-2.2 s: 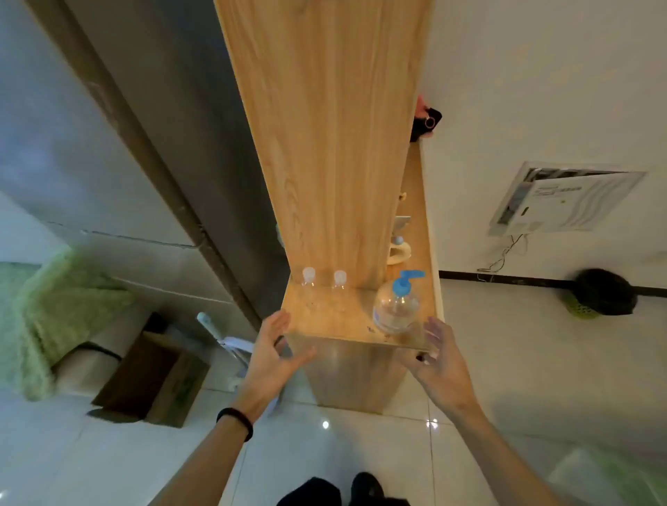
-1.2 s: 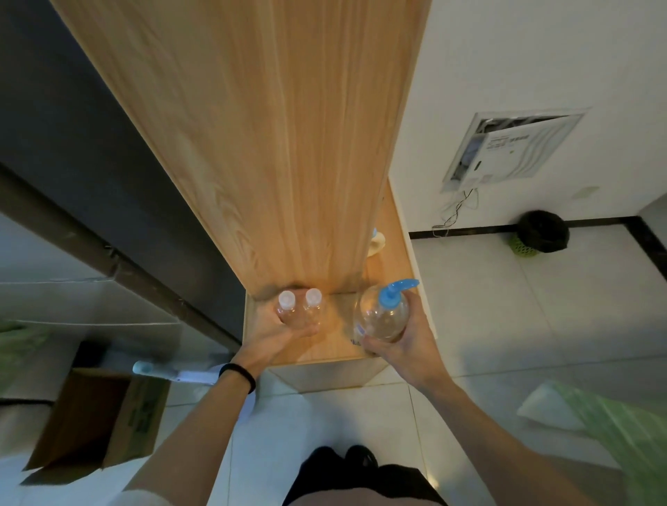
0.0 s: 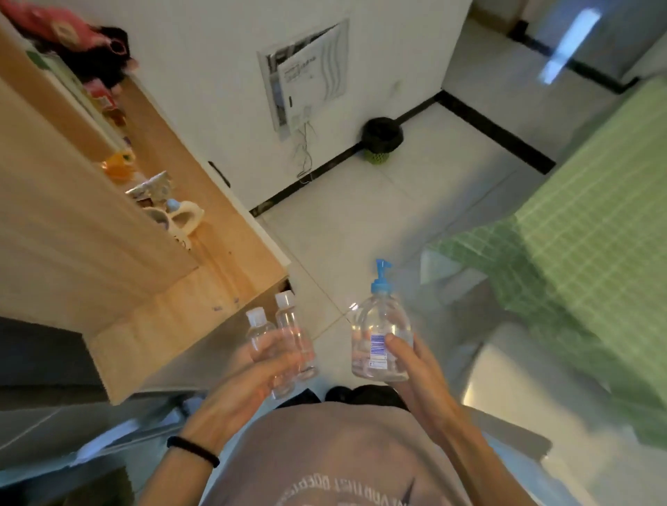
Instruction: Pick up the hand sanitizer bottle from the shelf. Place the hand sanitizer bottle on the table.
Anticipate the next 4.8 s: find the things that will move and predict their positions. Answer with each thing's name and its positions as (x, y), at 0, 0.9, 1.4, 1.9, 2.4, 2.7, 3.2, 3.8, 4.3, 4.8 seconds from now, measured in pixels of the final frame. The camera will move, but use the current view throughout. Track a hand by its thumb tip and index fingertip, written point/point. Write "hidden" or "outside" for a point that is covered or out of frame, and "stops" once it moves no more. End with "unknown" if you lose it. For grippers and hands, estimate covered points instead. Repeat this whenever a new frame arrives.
hand sanitizer bottle with blue pump: (381, 334) outside outside outside outside outside outside outside outside outside
small clear plastic bottle: (268, 354) outside outside outside outside outside outside outside outside outside
small clear plastic bottle: (296, 336) outside outside outside outside outside outside outside outside outside
small translucent white bottle cap: (256, 316) outside outside outside outside outside outside outside outside outside
small translucent white bottle cap: (285, 299) outside outside outside outside outside outside outside outside outside
left hand: (300, 356)/(302, 335) outside outside outside outside outside outside outside outside outside
right hand: (380, 341)/(374, 320) outside outside outside outside outside unknown

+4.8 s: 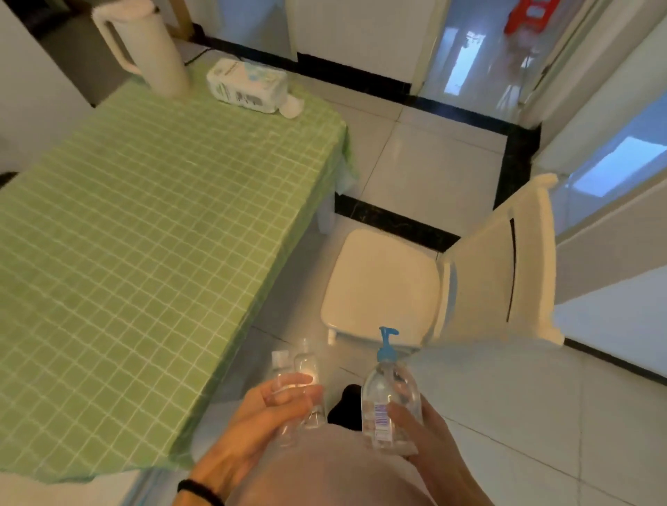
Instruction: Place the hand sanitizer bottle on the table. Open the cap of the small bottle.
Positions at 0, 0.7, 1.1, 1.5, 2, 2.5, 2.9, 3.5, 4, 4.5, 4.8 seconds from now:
hand sanitizer bottle with blue pump: (391, 404) (294, 265) (235, 240) (207, 216) (242, 142) (251, 128) (227, 128) (218, 136) stops
small clear plastic bottle: (283, 399) (200, 312) (164, 302) (169, 287) (215, 197) (228, 176) (204, 174) (195, 171) stops
small clear plastic bottle: (308, 384) (209, 284) (161, 273) (162, 258) (211, 170) (226, 151) (207, 150) stops
small translucent white bottle cap: (280, 359) (184, 289) (144, 280) (144, 272) (196, 188) (214, 170) (194, 169) (186, 165) (182, 157) stops
small translucent white bottle cap: (304, 345) (183, 252) (125, 245) (124, 238) (187, 149) (204, 133) (193, 135) (199, 140) stops
left hand: (313, 414)/(313, 388) (227, 306)/(229, 298) (181, 275)/(187, 280) (183, 267)/(180, 268) (227, 182)/(222, 189) (240, 163)/(233, 169) (224, 167)/(211, 165) (215, 169)/(199, 160) (215, 169)/(203, 156) (215, 169)/(196, 157) (215, 176)/(189, 159)
right hand: (384, 405)/(388, 379) (290, 271)/(294, 261) (230, 248)/(237, 240) (206, 222)/(213, 225) (242, 146)/(245, 156) (252, 131)/(251, 138) (235, 146)/(226, 127) (225, 154)/(213, 124) (227, 154)/(219, 130) (228, 155)/(218, 131) (230, 151)/(222, 123)

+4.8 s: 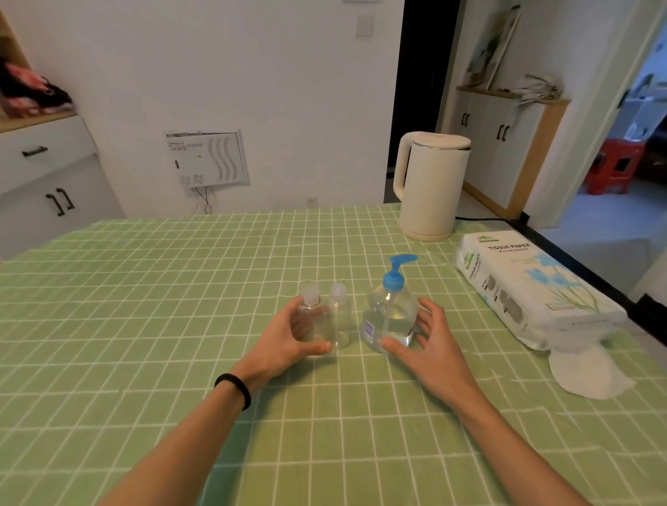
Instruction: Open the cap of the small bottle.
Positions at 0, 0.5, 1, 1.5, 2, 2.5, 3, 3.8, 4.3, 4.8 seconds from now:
small clear plastic bottle: (312, 320) (303, 337) (315, 405) (326, 414) (323, 416) (322, 412) (323, 412) (323, 413) (324, 410) (263, 363)
small translucent white bottle cap: (310, 293) (312, 309) (368, 387) (377, 404) (374, 404) (373, 399) (375, 399) (375, 400) (383, 396) (454, 357)
left hand: (326, 352)/(321, 302) (316, 364)/(305, 335) (328, 423)/(320, 377) (329, 448)/(325, 400) (326, 439)/(322, 395) (321, 433)/(318, 388) (322, 436)/(319, 390) (322, 436)/(318, 392) (321, 433)/(317, 389) (269, 387)/(266, 350)
right hand: (379, 343)/(414, 296) (373, 359)/(389, 331) (362, 390)/(368, 380) (368, 407)/(374, 409) (368, 406)/(368, 400) (367, 412)/(375, 364) (374, 414)/(378, 365) (369, 413)/(373, 367) (380, 401)/(376, 387) (448, 357)/(447, 341)

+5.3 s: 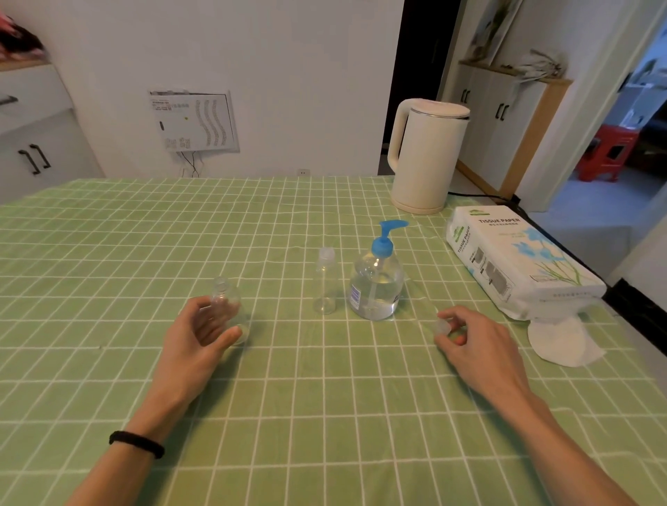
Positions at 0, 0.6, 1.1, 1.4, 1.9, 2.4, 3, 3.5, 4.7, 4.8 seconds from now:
small clear plastic bottle: (326, 282) (326, 282) (324, 280) (320, 292) (315, 390) (320, 398) (318, 396) (319, 397) (321, 393) (317, 382)
small translucent white bottle cap: (327, 255) (327, 255) (326, 253) (329, 264) (363, 373) (368, 382) (368, 382) (370, 383) (418, 350) (443, 335)
left hand: (238, 336)/(227, 305) (293, 356)/(289, 335) (333, 296)/(317, 271) (333, 310)/(318, 285) (331, 416)/(325, 367) (328, 419)/(324, 369) (327, 418)/(323, 370) (327, 418)/(323, 369) (327, 415)/(323, 366) (322, 406)/(318, 362)
right hand: (436, 332)/(439, 312) (428, 329)/(447, 308) (408, 369)/(412, 355) (405, 367)/(407, 354) (361, 368)/(366, 370) (366, 386)/(364, 379) (368, 388)/(372, 353) (370, 392)/(376, 351) (410, 349)/(408, 333) (435, 338)/(447, 321)

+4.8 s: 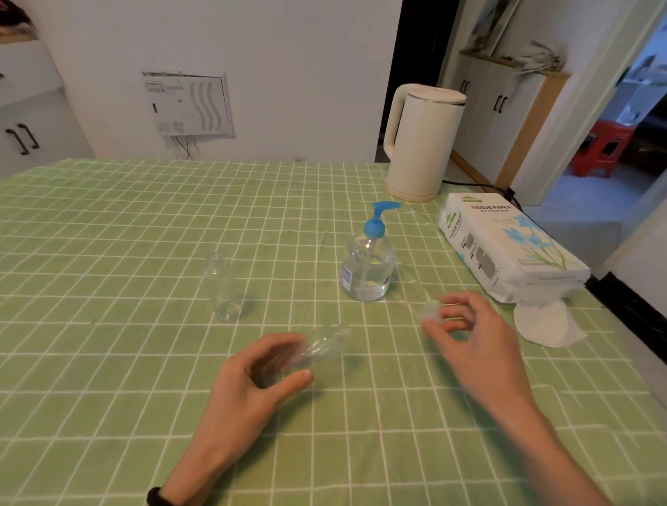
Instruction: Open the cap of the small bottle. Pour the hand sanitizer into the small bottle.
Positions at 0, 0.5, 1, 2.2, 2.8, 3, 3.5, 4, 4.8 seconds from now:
hand sanitizer bottle with blue pump: (368, 265) (368, 265) (368, 265) (366, 288) (371, 302) (373, 306) (372, 332) (368, 344) (368, 344)
small clear plastic bottle: (306, 354) (290, 341) (281, 338) (276, 335) (281, 336) (282, 335) (284, 338) (290, 322) (311, 308)
small translucent white bottle cap: (430, 312) (445, 316) hidden (444, 316) (444, 316) (444, 316) (444, 316) hidden hidden
left hand: (311, 378)/(308, 336) (298, 371)/(288, 332) (297, 364)/(284, 325) (294, 360)/(276, 321) (293, 361)/(278, 320) (293, 361)/(278, 320) (295, 362)/(281, 321) (305, 346)/(288, 308) (317, 332)/(310, 293)
right hand: (423, 316)/(435, 301) (434, 322)/(444, 306) (374, 279)/(410, 230) (337, 304)/(371, 246) (345, 329)/(381, 263) (348, 331)/(376, 266) (338, 355)/(382, 290) (414, 242)/(386, 253) (353, 235)/(330, 255)

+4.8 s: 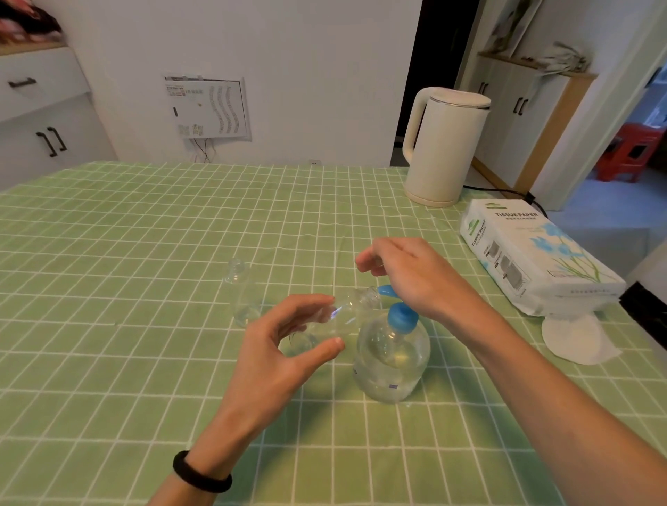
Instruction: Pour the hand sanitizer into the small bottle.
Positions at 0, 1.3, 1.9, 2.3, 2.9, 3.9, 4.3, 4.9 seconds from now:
left hand: (340, 343)/(333, 303) (343, 331)/(338, 278) (345, 342)/(338, 291) (354, 338)/(340, 284) (349, 345)/(341, 294) (347, 342)/(339, 290) stops
right hand: (377, 243)/(352, 263) (351, 235)/(338, 268) (353, 269)/(336, 288) (347, 260)/(346, 282) (350, 270)/(355, 284) (345, 267)/(354, 281) (348, 269)/(346, 289) (346, 265)/(352, 279)

